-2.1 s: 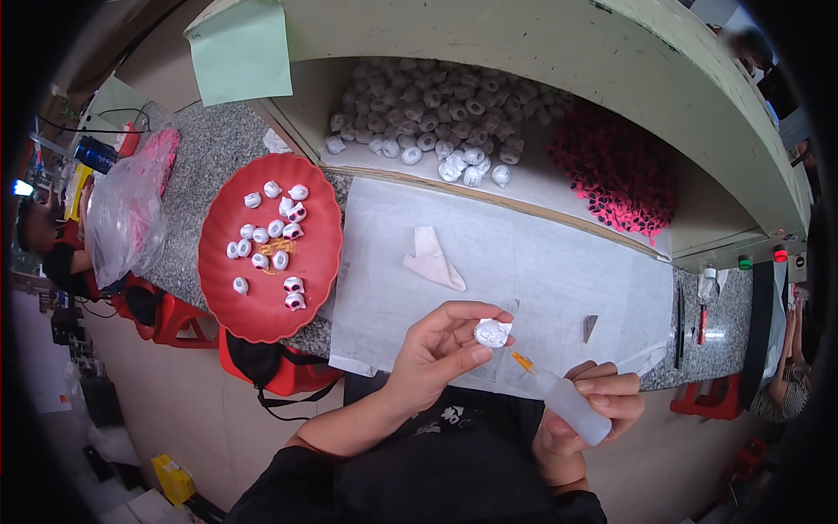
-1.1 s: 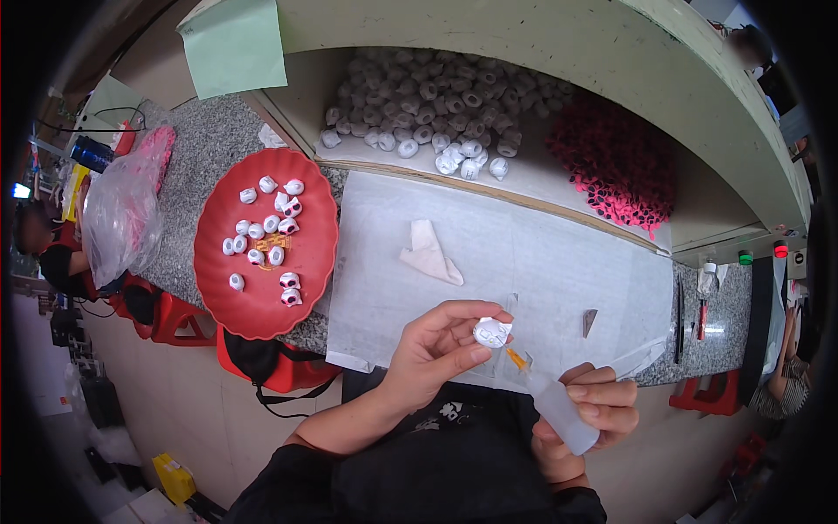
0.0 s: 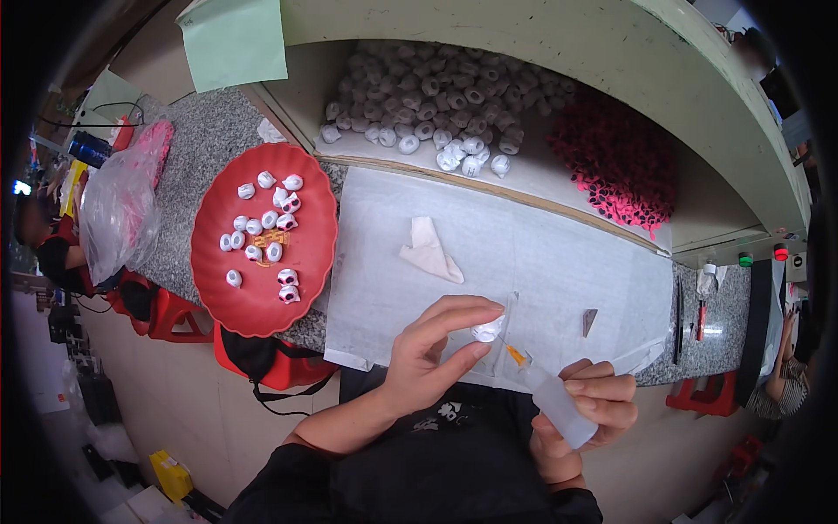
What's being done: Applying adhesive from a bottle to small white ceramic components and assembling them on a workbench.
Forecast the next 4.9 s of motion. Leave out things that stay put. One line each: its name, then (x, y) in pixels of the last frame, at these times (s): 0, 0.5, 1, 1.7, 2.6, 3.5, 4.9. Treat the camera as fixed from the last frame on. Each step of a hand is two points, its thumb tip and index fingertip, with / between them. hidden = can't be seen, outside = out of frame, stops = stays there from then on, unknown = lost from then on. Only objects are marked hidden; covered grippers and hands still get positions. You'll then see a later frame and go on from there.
glue bottle with orange nozzle: (560, 406) (592, 189) (592, 205) (569, 355) (537, 341) (540, 341) (454, 296)
white ceramic cat head: (487, 327) (401, 274) (403, 283) (494, 321) (485, 320) (496, 332) (360, 289)
tiny pink sunglasses: hidden hidden (552, 188) (526, 357) (488, 333) (497, 343) hidden
folded white tissue: (428, 252) (428, 252) (428, 252) (428, 252) (428, 252) (428, 252) (421, 284)
left hand: (482, 351)/(494, 315) (411, 304)/(399, 250) (424, 309)/(415, 259) (487, 339)/(489, 297) (479, 340)/(483, 306) (479, 344)/(491, 318) (392, 312)/(387, 286)
right hand: (522, 429)/(583, 406) (574, 193)/(581, 181) (562, 205)/(565, 187) (523, 352)/(531, 345) (495, 337)/(508, 329) (496, 347)/(505, 323) (413, 297)/(419, 275)

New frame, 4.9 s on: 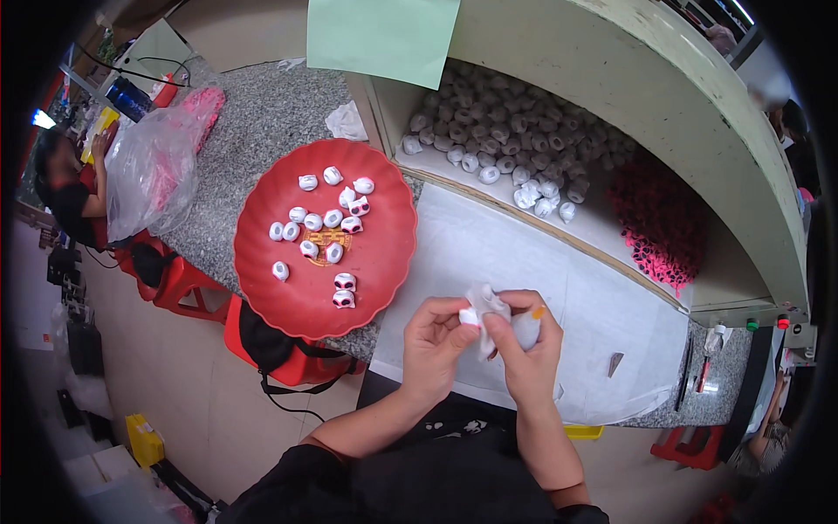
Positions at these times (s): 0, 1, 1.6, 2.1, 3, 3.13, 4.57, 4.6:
glue bottle with orange nozzle: (525, 329) (560, 369) (578, 361) (611, 375) (626, 429) (613, 439) (600, 449) (601, 449)
white ceramic cat head: (469, 317) (520, 356) (366, 260) (384, 264) stops
tiny pink sunglasses: hidden (519, 368) (444, 313) (385, 269) stops
folded white tissue: (488, 312) (516, 307) stops
left hand: (467, 336)/(463, 310) (507, 371)/(514, 342) (376, 281)/(373, 252) (586, 172)/(588, 160) (542, 373)/(552, 332) (540, 377)/(549, 336) (544, 383)/(553, 341) (544, 383)/(553, 341)
right hand: (487, 325)/(494, 304) (518, 370)/(529, 345) (549, 355)/(553, 328) (601, 386)/(614, 353) (617, 444)/(644, 417) (593, 467)/(634, 434) (564, 462)/(615, 449) (564, 462)/(616, 449)

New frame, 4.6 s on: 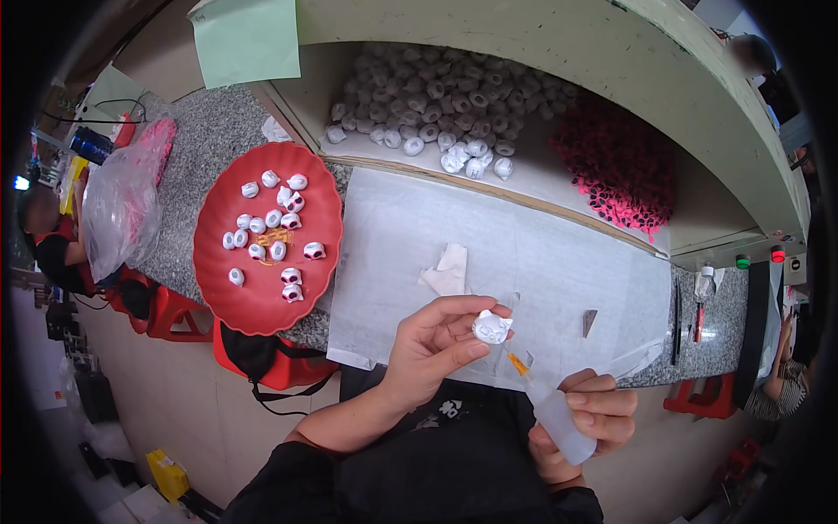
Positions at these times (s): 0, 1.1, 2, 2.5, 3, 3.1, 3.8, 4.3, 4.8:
glue bottle with orange nozzle: (560, 422) (594, 301) (572, 288) (563, 337) (549, 343) (544, 348) (543, 355) stops
white ceramic cat head: (492, 326) (413, 272) (486, 294) (496, 318) (492, 322) (487, 324) (497, 345) (500, 342) (496, 339)
tiny pink sunglasses: hidden hidden (524, 282) (499, 335) (486, 332) (485, 339) (495, 356) stops
left hand: (484, 350)/(489, 303) (425, 300)/(416, 256) (482, 317)/(483, 271) (489, 336)/(499, 305) (489, 348)/(494, 316) (484, 350)/(488, 316) (485, 363)/(489, 338) (482, 360)/(495, 330) (481, 359)/(491, 329)
right hand: (516, 438)/(579, 421) (573, 305)/(601, 287) (539, 285)/(543, 280) (519, 341)/(526, 334) (509, 343)/(522, 325) (504, 350)/(518, 318) (492, 361)/(501, 335) (495, 359)/(504, 328) (497, 356)/(502, 327)

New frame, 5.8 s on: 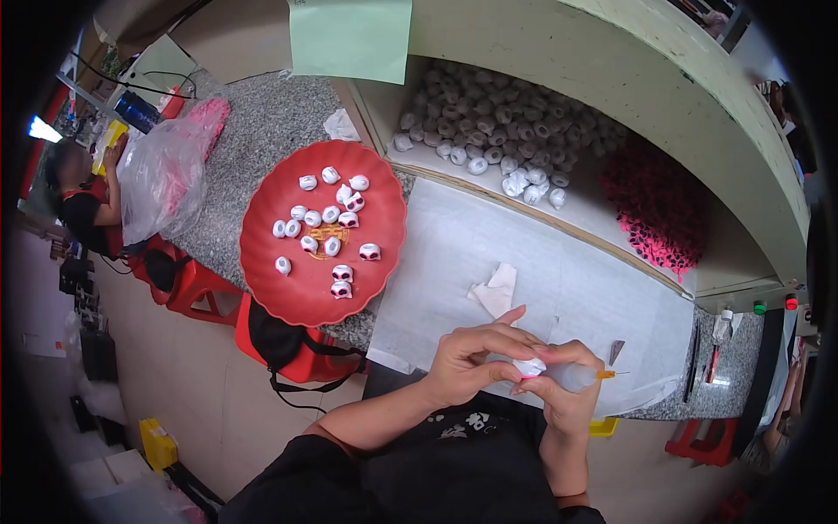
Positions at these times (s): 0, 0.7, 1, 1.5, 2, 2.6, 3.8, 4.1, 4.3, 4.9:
glue bottle with orange nozzle: (574, 376) (588, 353) (593, 358) (604, 364) (621, 375) (588, 418) (582, 418) (584, 420) (589, 413) (623, 196)
white ceramic cat head: (529, 367) (372, 199) stops
white ceramic cat head: hidden hidden hidden (548, 331) (529, 334) (532, 340) (532, 346) (530, 343) (530, 339) (484, 298)
tiny pink sunglasses: (529, 379) (411, 248) (370, 204) stops
left hand: (521, 380)/(525, 363) (545, 179)/(550, 165) (561, 180)/(564, 162) (539, 346)/(555, 317) (524, 356)/(531, 315) (527, 363)/(532, 323) (528, 368)/(538, 332) (525, 365)/(534, 330) (524, 362)/(533, 327) (484, 321)/(479, 280)
right hand: (524, 381)/(535, 358) (555, 353)/(563, 315) (582, 367)/(597, 332) (603, 376)/(609, 332) (618, 388)/(633, 365) (550, 451)/(609, 419) (540, 440)/(603, 421) (539, 438)/(604, 425) (549, 428)/(611, 415) (618, 206)/(625, 196)

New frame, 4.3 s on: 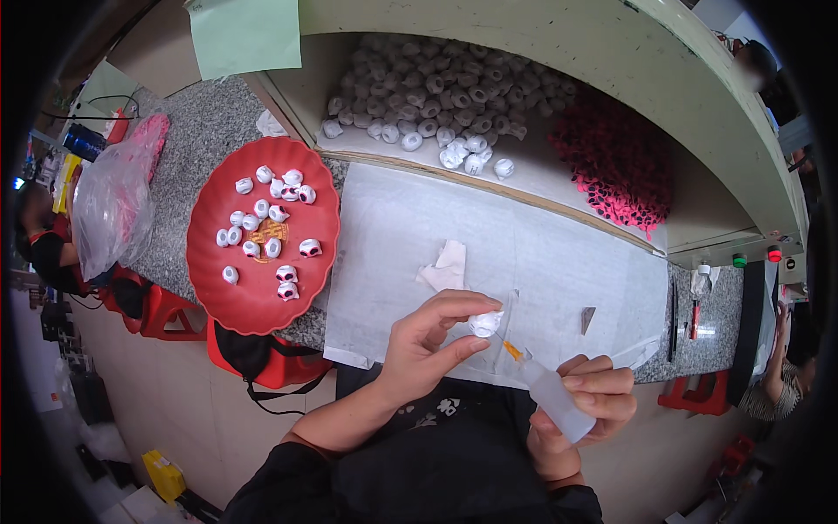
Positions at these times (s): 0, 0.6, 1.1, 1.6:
glue bottle with orange nozzle: (558, 400) (578, 158) (554, 289) (572, 336)
white ceramic cat head: (484, 322) (428, 283) (492, 293) (482, 310)
tiny pink sunglasses: hidden hidden (503, 277) (517, 337)
left hand: (482, 347)/(485, 309) (431, 309)/(420, 265) (489, 320)/(485, 274) (481, 334)/(479, 294)
right hand: (516, 418)/(584, 400) (574, 168)/(580, 157) (519, 284)/(525, 275) (526, 336)/(537, 328)

